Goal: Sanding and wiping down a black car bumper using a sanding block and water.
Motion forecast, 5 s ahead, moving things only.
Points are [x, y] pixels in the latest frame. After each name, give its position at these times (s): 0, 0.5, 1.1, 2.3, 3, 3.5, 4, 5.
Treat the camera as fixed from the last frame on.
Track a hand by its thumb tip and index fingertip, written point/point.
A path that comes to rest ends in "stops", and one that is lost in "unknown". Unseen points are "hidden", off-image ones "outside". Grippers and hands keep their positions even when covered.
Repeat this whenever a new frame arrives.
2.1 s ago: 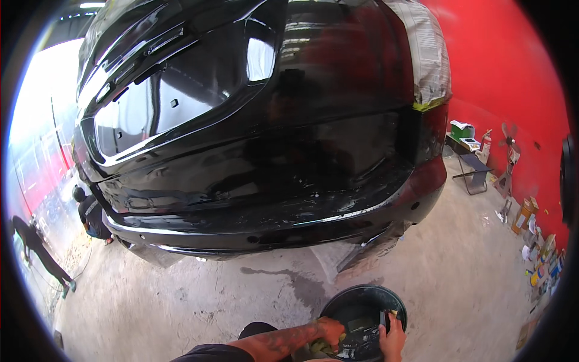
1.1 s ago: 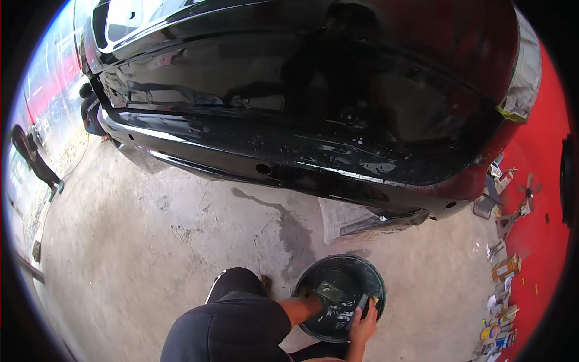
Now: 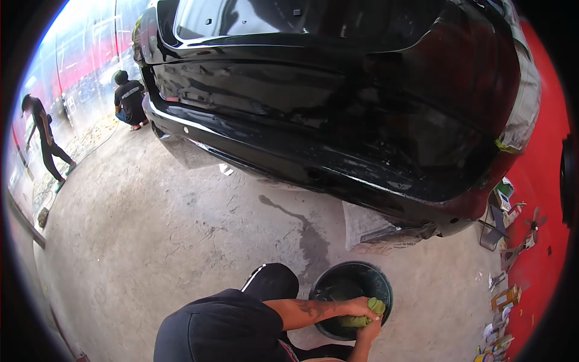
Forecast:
olive green cloth: [364, 315] [357, 307] [350, 305] [340, 312] [344, 297] [347, 300] stops
sanding block with grey sandpaper: [376, 320] [377, 311] [374, 309] [361, 312] [363, 301] [365, 303] stops
left hand: [375, 314]/[377, 309] [366, 305]/[369, 297] [365, 297]/[362, 296] [359, 305]/[366, 293] [354, 290]/[356, 277] [357, 289]/[359, 278] [357, 295]/[360, 283] [358, 290]/[362, 278]
right hand: [370, 311]/[377, 305] [371, 309]/[384, 301] [368, 310]/[380, 301] [362, 307]/[364, 303] [364, 294]/[368, 291] [366, 292]/[372, 291] [364, 294]/[371, 295] [366, 301]/[370, 293]

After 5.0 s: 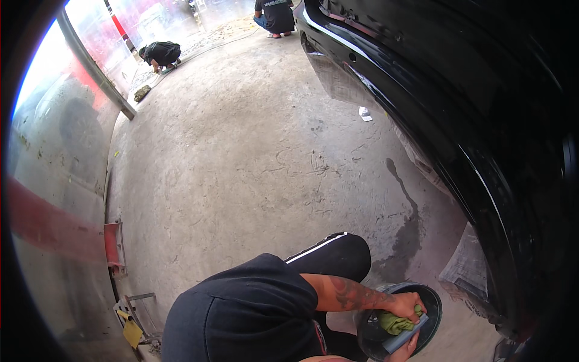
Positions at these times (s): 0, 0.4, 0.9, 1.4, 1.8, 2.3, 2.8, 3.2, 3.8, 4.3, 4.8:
olive green cloth: [396, 323] [396, 324] [385, 321] [380, 318] [381, 312] [375, 314] [369, 314] [366, 317] [377, 308] [370, 245] [322, 162]
sanding block with grey sandpaper: [404, 335] [403, 333] [390, 333] [387, 333] [397, 339] [399, 337] [398, 337] [400, 338] [402, 337] [386, 350] outside
left hand: [414, 321]/[424, 310] [413, 321]/[424, 310] [402, 325]/[414, 317] [396, 324]/[409, 315] [391, 321]/[404, 308] [380, 324]/[392, 314] [374, 324]/[381, 310] [355, 325]/[374, 314] [373, 309]/[385, 300] [372, 243]/[379, 230] [331, 152]/[332, 150]
right hand: [408, 332]/[416, 326] [411, 329]/[416, 322] [395, 333]/[404, 325] [391, 329]/[401, 324] [393, 335]/[408, 338] [394, 335]/[408, 338] [394, 335]/[407, 339] [394, 336]/[407, 339] [396, 334]/[411, 335] [380, 320]/[385, 319] [376, 350]/[383, 351]

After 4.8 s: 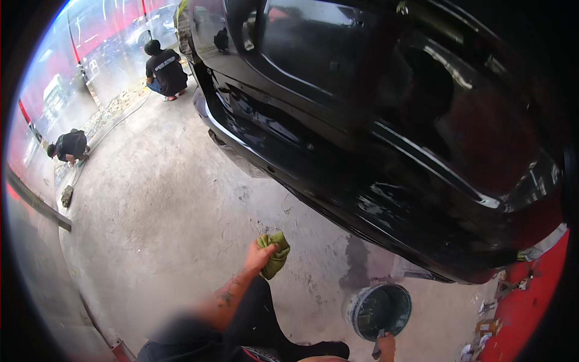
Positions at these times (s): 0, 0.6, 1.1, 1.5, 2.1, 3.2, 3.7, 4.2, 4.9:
olive green cloth: [274, 252] [240, 208] [217, 191] [211, 158] [235, 74] [340, 128] [274, 95] [287, 91] [274, 70]
sanding block with grey sandpaper: [380, 344] outside outside [338, 343] [182, 322] [202, 276] [267, 173] [307, 144] [301, 117]
left hand: [278, 243]/[277, 240] [239, 188]/[245, 188] [208, 161]/[228, 172] [218, 145]/[226, 145] [219, 79]/[248, 66] [342, 128]/[350, 131] [279, 89]/[300, 105] [297, 90]/[330, 120] [266, 57]/[287, 72]
right hand: [378, 335]/[385, 332] outside outside [346, 328]/[352, 326] [196, 319]/[203, 325] [215, 278]/[228, 288] [272, 172]/[292, 186] [302, 137]/[320, 155] [300, 110]/[318, 123]

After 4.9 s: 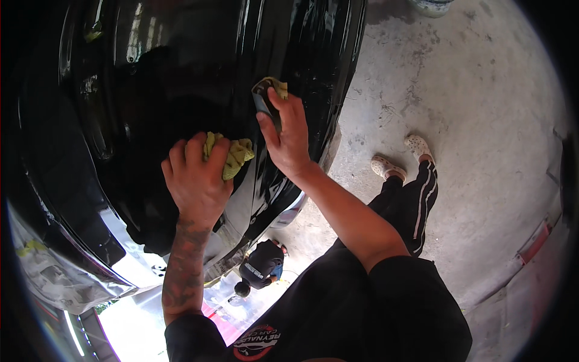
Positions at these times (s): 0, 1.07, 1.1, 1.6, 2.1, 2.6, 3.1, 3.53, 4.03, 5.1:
olive green cloth: [228, 155] [204, 207] stops
sanding block with grey sandpaper: [269, 101] [266, 74] [263, 87] [263, 76] [272, 49] [269, 79] [263, 95] [262, 76] [264, 60] [264, 105]
left hand: [216, 170]/[224, 138] [204, 213]/[198, 189] [203, 215]/[197, 190] [206, 211]/[192, 190] stops
right hand: [261, 106]/[268, 79] [261, 78]/[268, 49] [258, 93]/[264, 65] [255, 87]/[263, 59] [258, 60]/[277, 37] [256, 75]/[278, 55] [254, 100]/[266, 72] [257, 91]/[264, 63] [258, 78]/[263, 49] [257, 116]/[266, 91]

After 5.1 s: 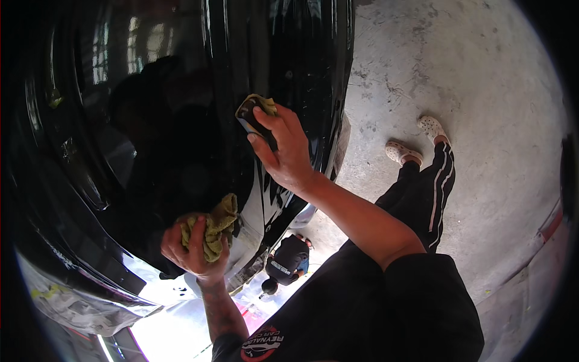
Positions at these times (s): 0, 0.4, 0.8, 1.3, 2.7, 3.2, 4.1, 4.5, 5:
olive green cloth: [213, 228] [212, 228] [213, 229] [213, 229] [213, 228] [212, 229] [212, 230] [211, 229] [221, 112]
sanding block with grey sandpaper: [256, 118] [257, 107] [257, 106] [256, 67] [251, 91] [252, 92] [254, 94] [248, 77] [324, 145]
left hand: [217, 232]/[197, 216] [216, 232]/[197, 216] [218, 232]/[197, 216] [220, 232]/[197, 217] [220, 231]/[198, 217] [219, 232]/[198, 217] [219, 233]/[200, 218] [219, 233]/[198, 218] [214, 128]/[218, 77]
right hand: [251, 130]/[254, 102] [255, 117]/[256, 89] [254, 119]/[256, 91] [245, 87]/[258, 58] [248, 106]/[253, 75] unknown

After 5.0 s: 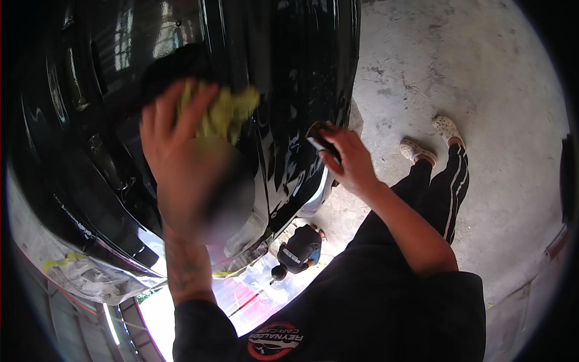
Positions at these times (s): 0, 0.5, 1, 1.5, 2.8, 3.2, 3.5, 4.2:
olive green cloth: [220, 112] [248, 163] [239, 140] [235, 128] [171, 95] [169, 63] [222, 136] [249, 165]
sanding block with grey sandpaper: [323, 140] [416, 135] [418, 146] [417, 146] [267, 78] [234, 48] [247, 33] [254, 72]
left hand: [215, 125]/[215, 84] [239, 166]/[248, 146] [225, 136]/[244, 86] [222, 121]/[236, 71] [172, 106]/[172, 89] [191, 62]/[140, 30] [221, 145]/[220, 137] [253, 175]/[246, 160]
right hand: [322, 151]/[321, 131] [412, 124]/[421, 102] [425, 132]/[426, 106] [423, 132]/[424, 106] [286, 91]/[263, 70] [258, 63]/[235, 49] [264, 50]/[240, 35] [264, 73]/[242, 59]

